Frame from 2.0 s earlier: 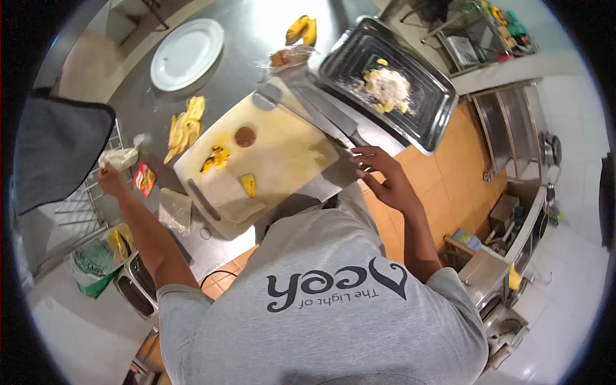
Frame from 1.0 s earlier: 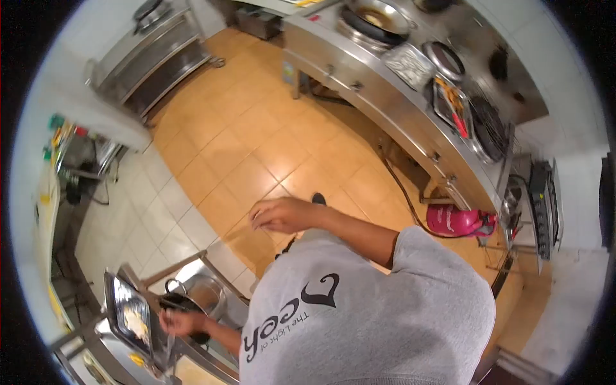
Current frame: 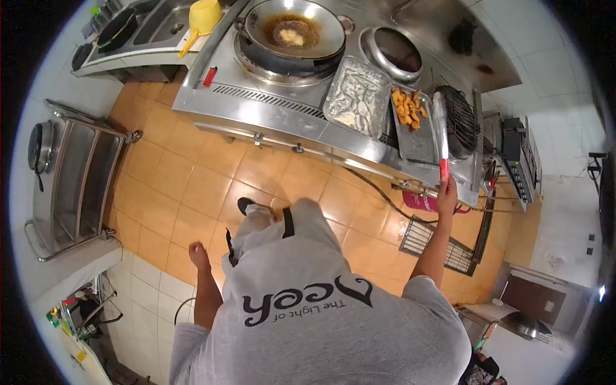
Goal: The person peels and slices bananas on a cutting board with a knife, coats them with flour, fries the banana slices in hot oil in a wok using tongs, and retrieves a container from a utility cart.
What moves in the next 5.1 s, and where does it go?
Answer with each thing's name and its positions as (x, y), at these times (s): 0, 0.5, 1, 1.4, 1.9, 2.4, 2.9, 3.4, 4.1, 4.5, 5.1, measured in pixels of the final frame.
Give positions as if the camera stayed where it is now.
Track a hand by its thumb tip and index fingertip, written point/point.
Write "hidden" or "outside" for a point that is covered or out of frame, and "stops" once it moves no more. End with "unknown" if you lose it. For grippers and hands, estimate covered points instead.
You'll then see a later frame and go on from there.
metal tongs with red handles: (443, 140) (343, 42) (334, 24) (337, 27) (332, 26) (329, 16) (340, 30) (340, 13) (400, 70) (426, 154) (414, 138)
large battered banana piece: (290, 38) (290, 38) (291, 27) (301, 31) (298, 27) (292, 24) (290, 38) stops
small battered banana piece: hidden hidden hidden hidden hidden (308, 19) (308, 19) (302, 17) (295, 29) stops
left hand: (198, 242)/(199, 243) (188, 186)/(190, 189) (202, 209)/(202, 211) (197, 195)/(198, 199) (201, 219)/(202, 221) (212, 209)/(215, 212) (211, 206)/(214, 209) (216, 206)/(218, 210) (216, 203)/(217, 208) (221, 154)/(221, 157) (191, 236)/(192, 235)
right hand: (442, 176)/(442, 173) (371, 59)/(364, 69) (353, 41)/(349, 51) (357, 41)/(354, 51) (348, 37)/(348, 47) (346, 23)/(344, 32) (363, 33)/(365, 44) (360, 17)/(360, 27) (426, 100)/(424, 98) (430, 179)/(432, 177) (381, 147)/(390, 145)

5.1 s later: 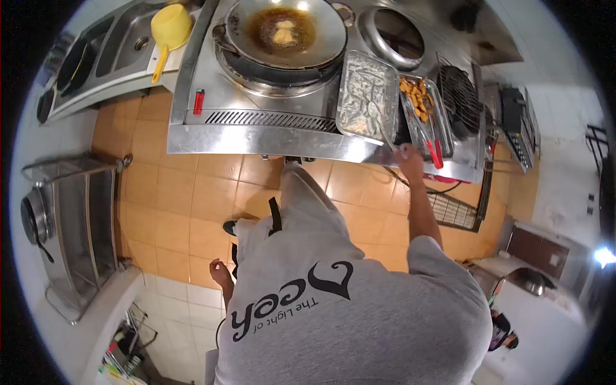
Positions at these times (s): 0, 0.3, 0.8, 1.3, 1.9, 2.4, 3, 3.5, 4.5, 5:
batter-coated metal spoon: (380, 125) (376, 132) (379, 128) (384, 129) (365, 128) (364, 127) outside (285, 20) stops
left hand: (218, 260)/(218, 259) (219, 213)/(217, 208) (338, 135)/(333, 112) (344, 134)/(337, 115) (346, 137)/(341, 117) (345, 137)/(343, 116) (251, 180)/(240, 171) (233, 219)/(226, 213) (227, 241)/(225, 238) (226, 239)/(223, 235)
right hand: (396, 151)/(404, 148) (385, 142)/(392, 140) (396, 144)/(387, 134) (389, 159)/(383, 142) (372, 149)/(362, 149) (374, 134)/(362, 128) (346, 14)/(345, 5) (309, 31)/(306, 28) stops

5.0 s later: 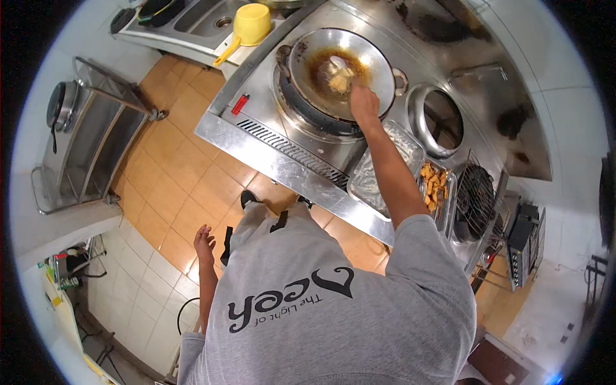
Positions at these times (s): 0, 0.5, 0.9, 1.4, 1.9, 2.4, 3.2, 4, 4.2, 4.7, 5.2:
batter-coated metal spoon: (344, 70) (403, 181) (392, 198) hidden hidden hidden hidden hidden hidden hidden hidden
teal lidded canister: hidden hidden hidden hidden hidden hidden hidden (30, 200) (29, 208) (25, 219) (25, 219)
left hand: (206, 231)/(206, 226) (220, 225)/(220, 221) (235, 210)/(233, 205) (193, 254)/(193, 250) (103, 282)/(106, 270) (86, 290)/(89, 282) (60, 298)/(62, 292) (47, 295)/(48, 289) (47, 291)/(48, 285) (50, 297)/(51, 291) (50, 297)/(50, 290)
right hand: (356, 89)/(355, 81) (408, 187)/(410, 183) (383, 221)/(394, 211) (265, 194)/(267, 179) (119, 232)/(119, 224) (105, 218)/(108, 211) (55, 285)/(56, 284) (30, 205)/(25, 191) (29, 207)/(21, 202) (28, 217)/(24, 210) (29, 224)/(23, 219)

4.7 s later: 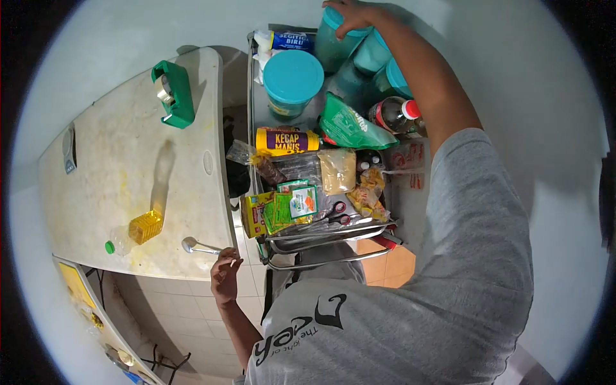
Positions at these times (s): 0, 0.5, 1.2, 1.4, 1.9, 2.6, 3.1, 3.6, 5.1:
tall teal container of flour: (337, 38) (332, 47) (337, 39) (338, 44) (341, 44) (342, 50) (342, 49) hidden (426, 376)
right hand: (339, 39)/(326, 2) (342, 60)/(320, 13) (333, 35)/outside (335, 41)/(325, 2) (336, 33)/outside (334, 41)/(330, 6) (350, 52)/(331, 9) unknown

